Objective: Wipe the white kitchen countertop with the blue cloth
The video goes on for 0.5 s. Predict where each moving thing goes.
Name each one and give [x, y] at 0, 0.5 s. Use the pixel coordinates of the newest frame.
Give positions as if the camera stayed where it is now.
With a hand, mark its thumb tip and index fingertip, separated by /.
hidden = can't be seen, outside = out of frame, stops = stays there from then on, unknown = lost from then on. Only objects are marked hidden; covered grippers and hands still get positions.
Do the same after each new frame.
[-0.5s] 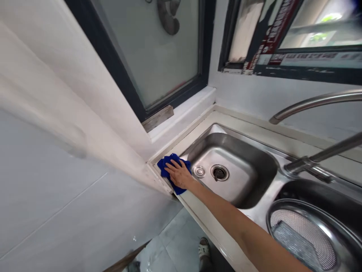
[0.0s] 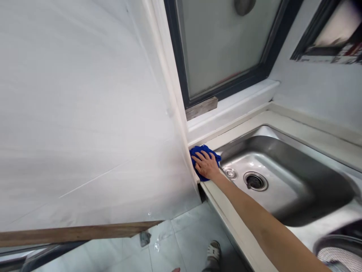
blue cloth: [205, 161] [234, 213]
right hand: [196, 163]/[192, 157] [228, 219]/[218, 204]

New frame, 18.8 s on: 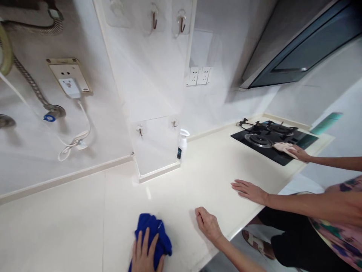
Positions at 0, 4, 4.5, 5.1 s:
blue cloth: [151, 238] [182, 221] [175, 223] [166, 226]
left hand: [158, 252]/[157, 234] [183, 231]/[186, 218] unknown
right hand: [200, 215]/[197, 217] [208, 235]/[201, 224] stops

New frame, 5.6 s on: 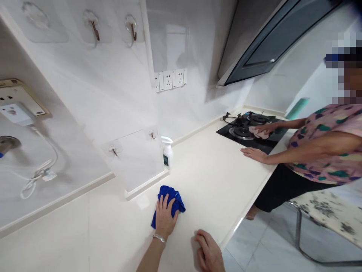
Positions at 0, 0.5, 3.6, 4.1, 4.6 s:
blue cloth: [169, 204] [168, 214] [105, 195] [113, 207] [143, 258]
left hand: [175, 210]/[174, 198] [176, 222]/[175, 209] [113, 194]/[108, 188] [121, 209]/[120, 200] outside/[150, 257]

